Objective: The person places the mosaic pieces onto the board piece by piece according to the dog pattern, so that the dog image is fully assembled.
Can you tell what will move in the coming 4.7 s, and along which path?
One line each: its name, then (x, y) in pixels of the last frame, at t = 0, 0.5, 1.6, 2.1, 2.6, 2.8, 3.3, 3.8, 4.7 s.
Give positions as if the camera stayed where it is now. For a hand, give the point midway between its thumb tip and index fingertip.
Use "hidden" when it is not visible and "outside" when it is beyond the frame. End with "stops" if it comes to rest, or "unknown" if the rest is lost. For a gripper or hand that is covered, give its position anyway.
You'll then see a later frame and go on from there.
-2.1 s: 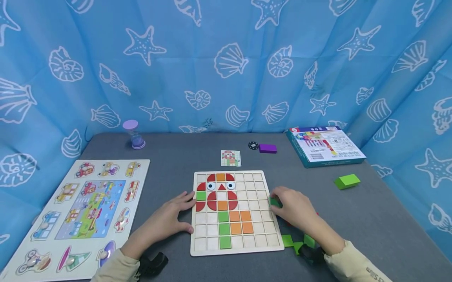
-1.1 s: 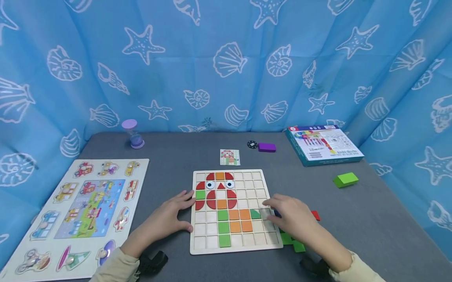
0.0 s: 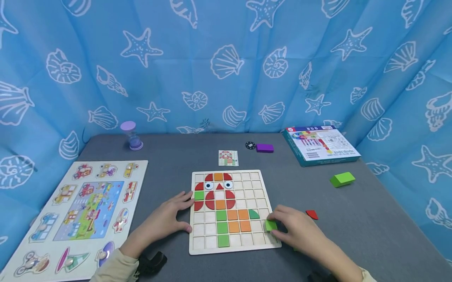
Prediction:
light green square tile: (270, 226) (256, 225) stops
light green square tile: hidden hidden (281, 236) (260, 237) stops
red quarter-circle tile: (289, 217) (289, 217) (289, 217) (289, 217) (289, 217) (289, 217) (289, 217) (287, 217) (275, 198)
right hand: (273, 229) (258, 228) (282, 241) (260, 240) (262, 236) (281, 219) (305, 208) (289, 221) (274, 201)

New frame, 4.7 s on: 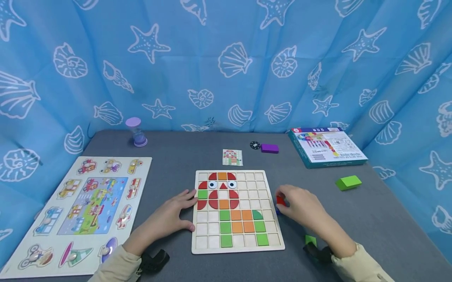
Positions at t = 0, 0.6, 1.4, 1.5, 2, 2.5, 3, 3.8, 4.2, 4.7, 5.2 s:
red quarter-circle tile: (280, 201) (242, 183) stops
light green square tile: (311, 240) (311, 240) (311, 240) (311, 240) (311, 240) (311, 241) (276, 205) (242, 193) stops
right hand: (279, 203) (242, 186) (287, 190) (299, 195) (319, 220) (309, 243) (275, 208) (242, 196) (287, 194) (320, 219) (316, 219)

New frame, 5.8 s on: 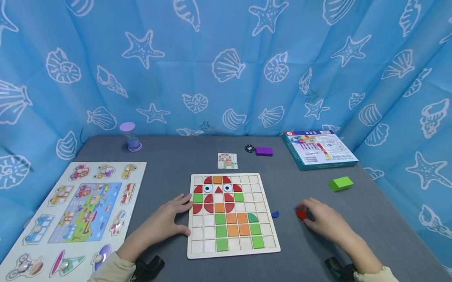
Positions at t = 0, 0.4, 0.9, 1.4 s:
red quarter-circle tile: (301, 214) (257, 206) (241, 206) (241, 206)
right hand: (303, 215) (260, 209) (243, 208) unknown

